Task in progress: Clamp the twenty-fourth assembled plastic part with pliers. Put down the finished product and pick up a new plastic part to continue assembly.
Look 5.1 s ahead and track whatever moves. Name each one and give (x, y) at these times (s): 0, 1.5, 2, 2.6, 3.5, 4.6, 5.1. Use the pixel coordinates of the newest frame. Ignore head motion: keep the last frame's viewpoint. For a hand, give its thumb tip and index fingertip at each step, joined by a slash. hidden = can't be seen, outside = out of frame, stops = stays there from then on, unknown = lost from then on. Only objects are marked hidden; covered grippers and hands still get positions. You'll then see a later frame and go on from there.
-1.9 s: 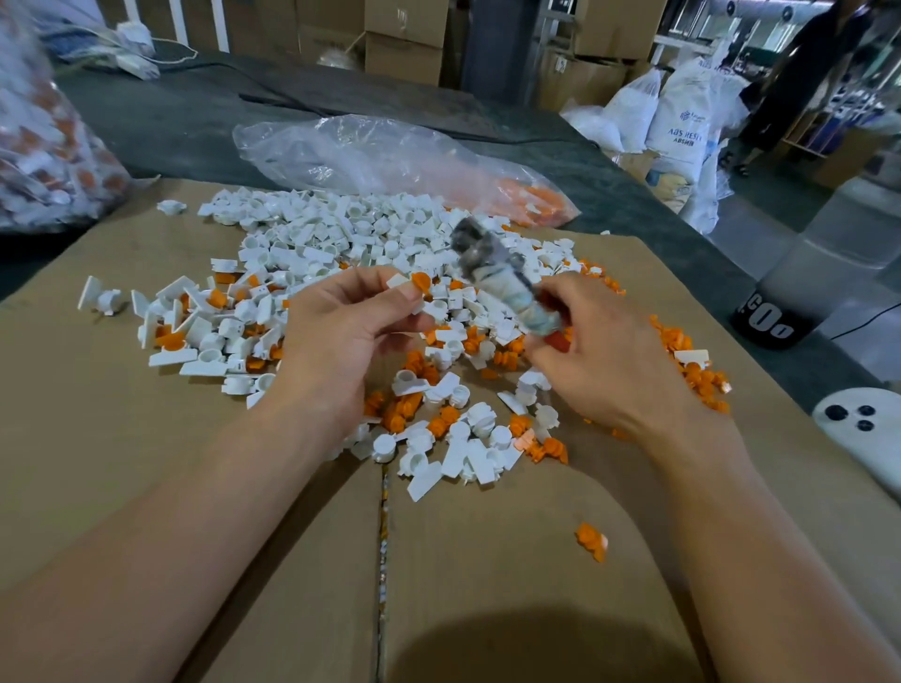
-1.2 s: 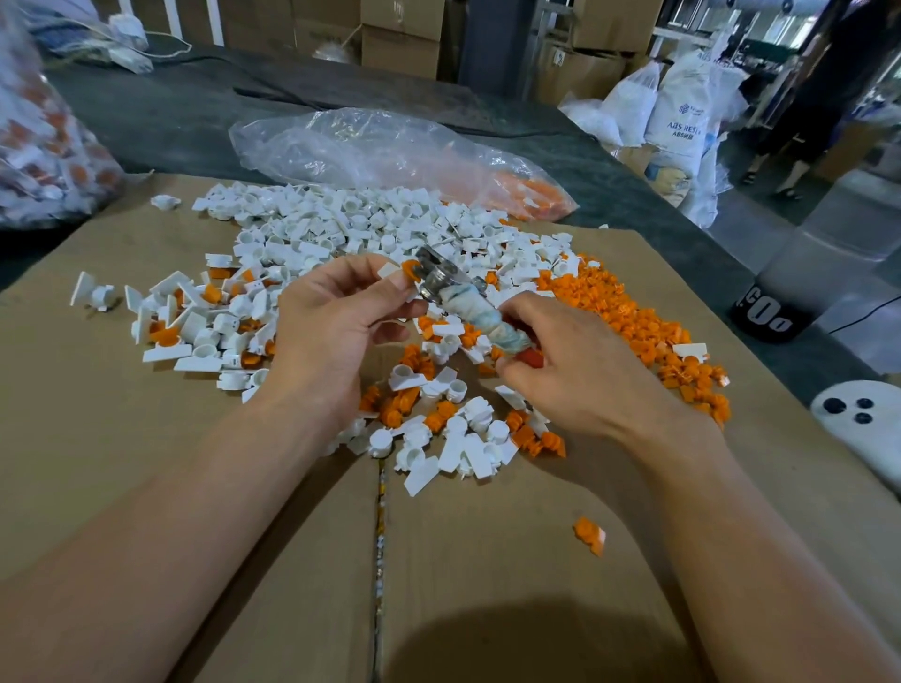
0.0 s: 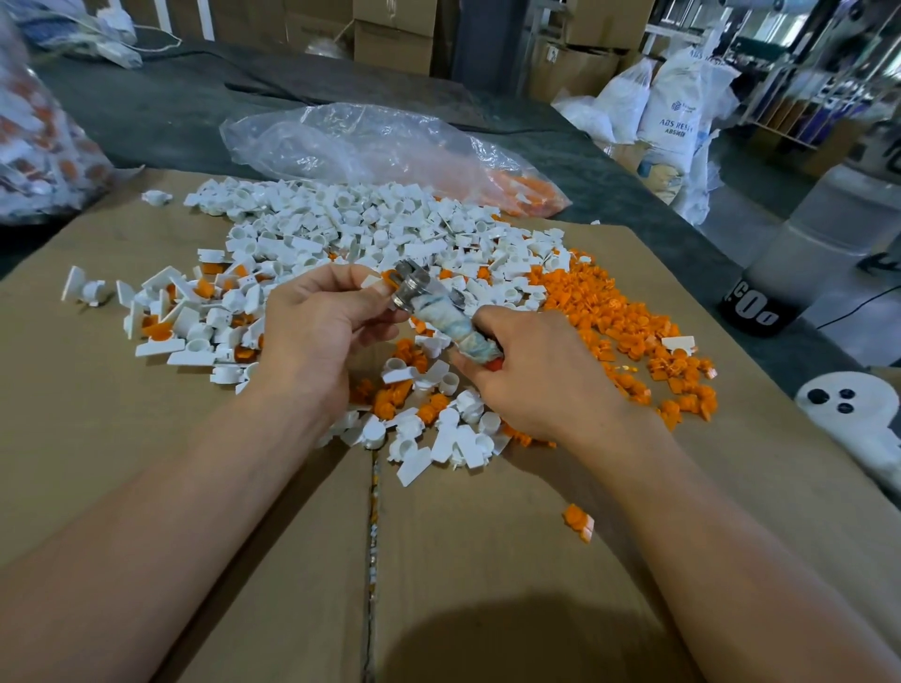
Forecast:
red-handled pliers with cloth wrap: (466, 337) (551, 332) (549, 336) (564, 340) (598, 350) stops
white plastic clip body: hidden hidden hidden (397, 306) (418, 329) (444, 321) (444, 332)
orange plastic cap: hidden hidden hidden hidden (445, 316) (459, 320) (457, 331)
left hand: (392, 288)/(385, 283) (326, 284)/(339, 252) (363, 313)/(378, 288) (405, 317)/(421, 256) (425, 343)/(447, 299) (462, 357)/(451, 312) (463, 365)/(453, 320)
right hand: (449, 353)/(485, 359) (511, 342)/(562, 329) (509, 345)/(558, 320) (480, 322)/(486, 306) (448, 322)/(434, 298) (456, 325)/(460, 317) (452, 339)/(460, 333)

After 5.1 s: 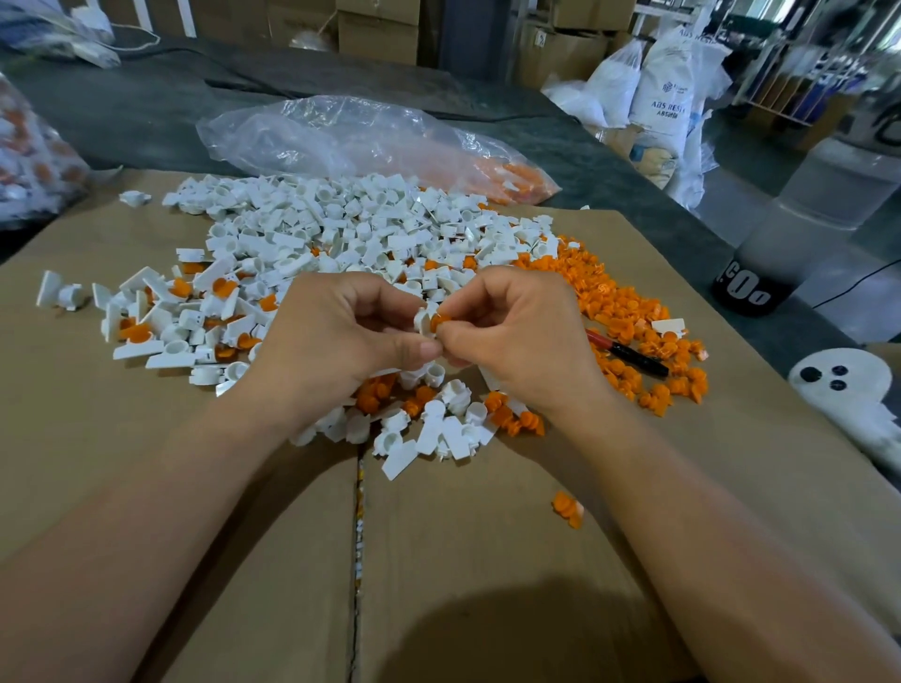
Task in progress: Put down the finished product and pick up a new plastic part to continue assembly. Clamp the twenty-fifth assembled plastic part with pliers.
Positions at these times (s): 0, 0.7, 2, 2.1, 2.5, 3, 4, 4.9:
red-handled pliers with cloth wrap: (590, 337) (590, 337) (590, 337) (590, 337) (590, 337) (590, 337) (590, 337) (543, 337)
white plastic clip body: (424, 323) (410, 308) (402, 309) (405, 313) (405, 309) (413, 312) (408, 318) (392, 300)
orange plastic cap: (438, 321) (429, 313) (420, 314) (421, 318) (423, 315) (430, 322) (427, 323) (406, 303)
left hand: (444, 355)/(433, 310) (422, 327)/(426, 302) (416, 326)/(409, 318) (424, 334)/(412, 326) (419, 325)/(411, 321) (425, 328)/(420, 322) (425, 343)/(418, 333) (408, 317)/(397, 325)
right hand: (435, 329)/(440, 322) (412, 329)/(408, 292) (408, 337)/(402, 286) (413, 335)/(399, 294) (420, 330)/(412, 285) (427, 325)/(419, 314) (422, 344)/(418, 280) (521, 317)/(551, 277)

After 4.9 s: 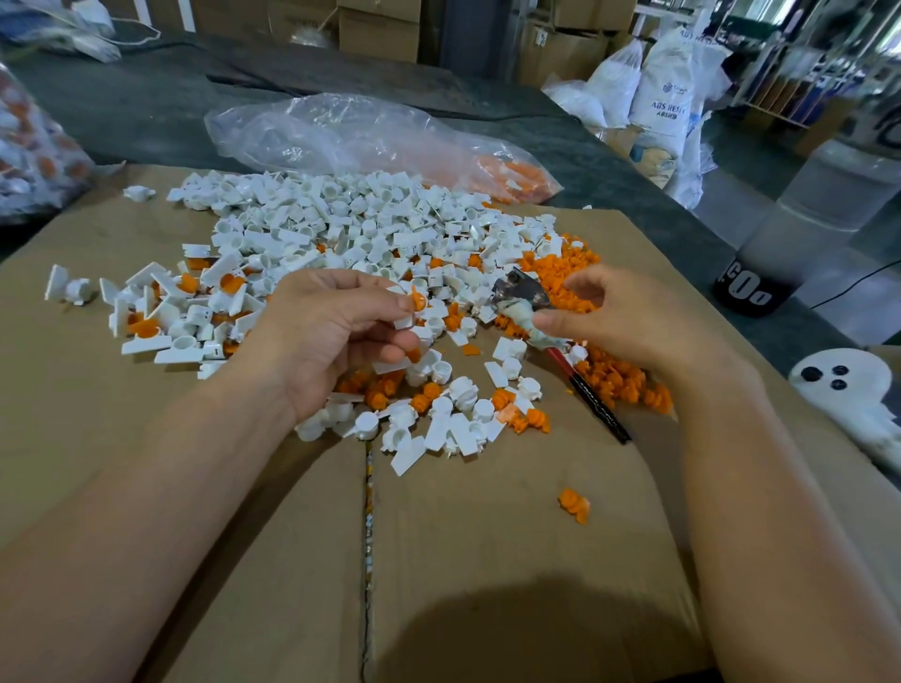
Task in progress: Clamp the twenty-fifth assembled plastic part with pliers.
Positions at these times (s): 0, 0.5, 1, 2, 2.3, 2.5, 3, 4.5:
red-handled pliers with cloth wrap: (549, 335) (550, 338) (564, 268) (494, 313) (491, 314) (486, 314) (479, 320) (547, 298)
white plastic clip body: (403, 297) (401, 295) (387, 275) (382, 257) (383, 262) (379, 261) (374, 263) (328, 240)
orange plastic cap: (417, 300) (415, 297) (403, 275) (398, 252) (395, 259) (391, 258) (385, 259) (314, 228)
left hand: (418, 314)/(407, 322) (417, 311)/(408, 313) (404, 280)/(394, 279) (400, 258)/(391, 255) (400, 267)/(397, 264) (393, 263)/(392, 262) (389, 266)/(390, 270) (323, 237)/(335, 248)
right hand: (527, 315)/(556, 276) (534, 382)/(565, 343) (567, 294)/(578, 306) (492, 338)/(496, 338) (493, 341)/(511, 347) (490, 345)/(508, 349) (479, 347)/(487, 352) (518, 319)/(547, 299)

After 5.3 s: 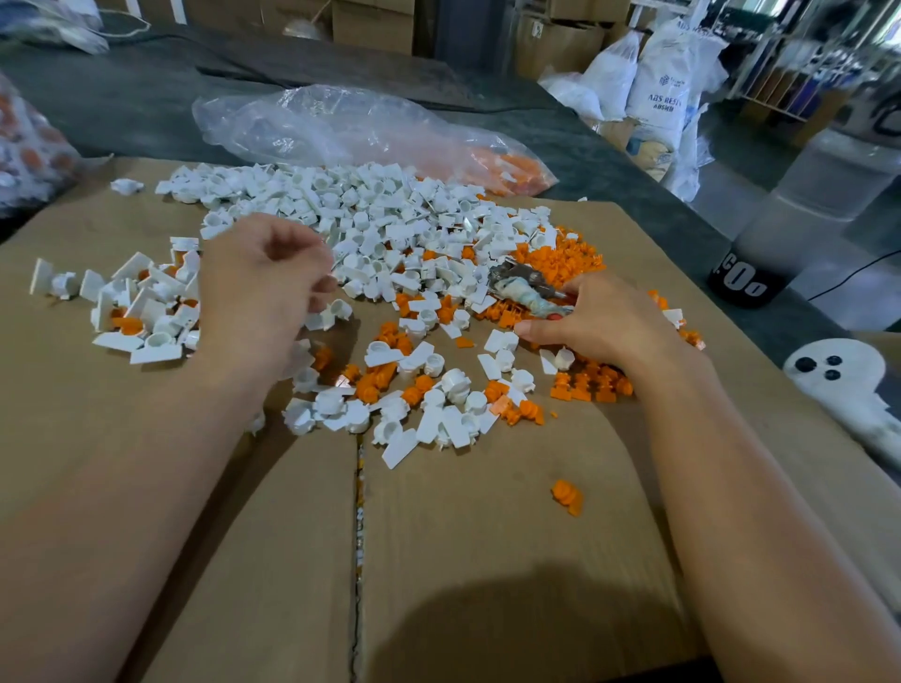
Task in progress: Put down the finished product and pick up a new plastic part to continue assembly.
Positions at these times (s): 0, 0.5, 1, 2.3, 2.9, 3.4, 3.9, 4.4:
red-handled pliers with cloth wrap: (543, 304) (540, 312) hidden (574, 315) stops
white plastic clip body: hidden (350, 293) (381, 292) (398, 290) (415, 292) (407, 285) stops
orange plastic cap: hidden hidden hidden (446, 281) (432, 299) (424, 293) stops
left hand: (320, 245)/(323, 241) (352, 287)/(356, 265) (417, 292)/(407, 271) (413, 306)/(408, 298) (424, 307)/(432, 287) (412, 303)/(421, 287) (425, 299)/(421, 286) (425, 302)/(415, 299)
right hand: (508, 320)/(558, 305) (501, 322)/(552, 295) (486, 268)/(502, 255) (442, 282)/(429, 255) (431, 298)/(428, 289) (417, 306)/(413, 247) (419, 309)/(420, 255) (414, 321)/(414, 248)

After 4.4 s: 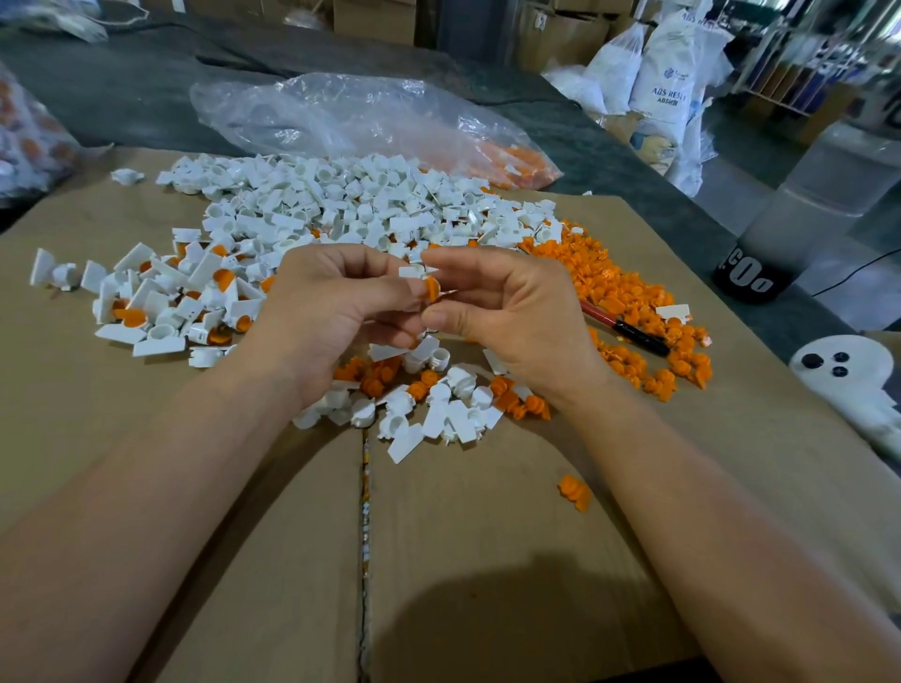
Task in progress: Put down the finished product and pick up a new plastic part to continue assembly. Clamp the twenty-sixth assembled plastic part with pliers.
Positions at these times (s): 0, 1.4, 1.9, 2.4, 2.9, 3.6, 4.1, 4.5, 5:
red-handled pliers with cloth wrap: (584, 306) (584, 306) (584, 306) (584, 306) (584, 306) (584, 306) (543, 303) (549, 310) (561, 262)
white plastic clip body: (414, 277) (415, 279) (413, 279) (416, 279) (414, 282) (414, 286) (404, 273) (402, 273) (391, 260)
orange plastic cap: (431, 289) (434, 291) (430, 290) (433, 289) (434, 288) (434, 294) (423, 278) (421, 277) (409, 263)
left hand: (430, 295)/(420, 292) (434, 301)/(425, 293) (429, 297)/(421, 295) (430, 298)/(424, 294) (430, 301)/(428, 290) (429, 303)/(425, 296) (424, 290)/(416, 281) (425, 290)/(417, 283) (413, 271)/(401, 265)
right hand: (419, 314)/(420, 241) (428, 311)/(424, 273) (426, 314)/(419, 274) (434, 316)/(422, 275) (428, 311)/(426, 252) (428, 317)/(430, 257) (535, 311)/(570, 282) (532, 352)/(591, 339) (579, 294)/(581, 276)

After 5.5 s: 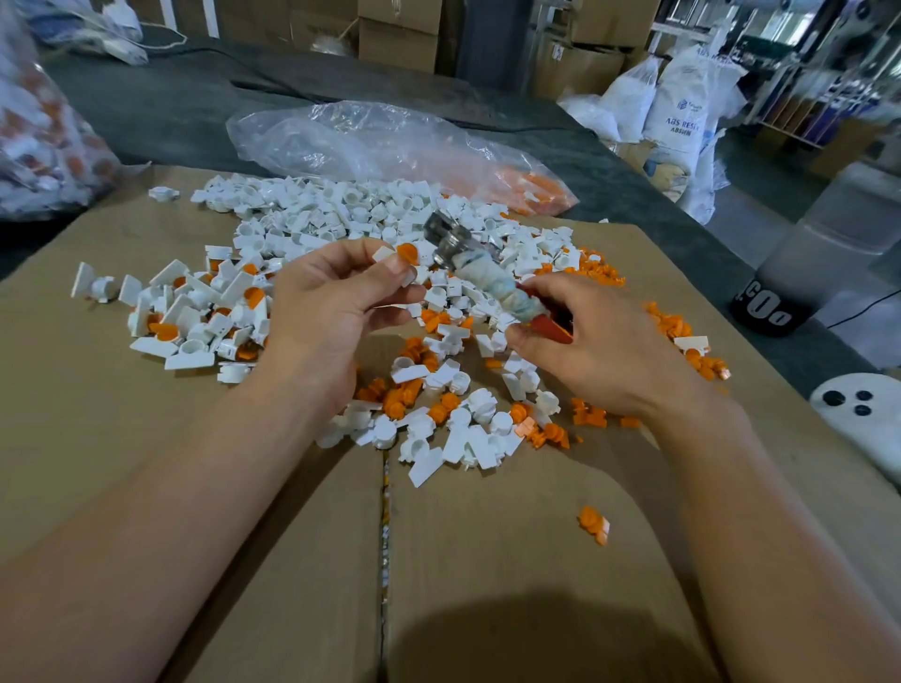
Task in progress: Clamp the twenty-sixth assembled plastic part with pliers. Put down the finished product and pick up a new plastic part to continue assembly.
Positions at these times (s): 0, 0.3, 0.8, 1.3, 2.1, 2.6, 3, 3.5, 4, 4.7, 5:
red-handled pliers with cloth wrap: (518, 301) (502, 312) (502, 319) (485, 327) (546, 292) (563, 306) (560, 321) (558, 329) (563, 319) stops
orange plastic cap: (407, 253) (407, 252) (407, 259) (394, 269) (364, 240) (293, 263) (233, 282) (151, 309) stops
white plastic clip body: hidden hidden hidden hidden hidden hidden hidden hidden (385, 305) (399, 305) (408, 300)
left hand: (405, 256)/(401, 256) (406, 257)/(402, 254) (405, 263)/(405, 263) (394, 277)/(395, 278) (364, 244)/(387, 268) unknown
right hand: (496, 322)/(507, 298) (481, 338)/(488, 309) (477, 346)/(507, 352) (460, 346)/(504, 360) (517, 314)/(542, 302) (537, 326)/(577, 317) (532, 337)/(581, 322) (520, 340)/(576, 323) (509, 296)/(521, 270) (429, 353)/(418, 325) (455, 359)/(441, 345)

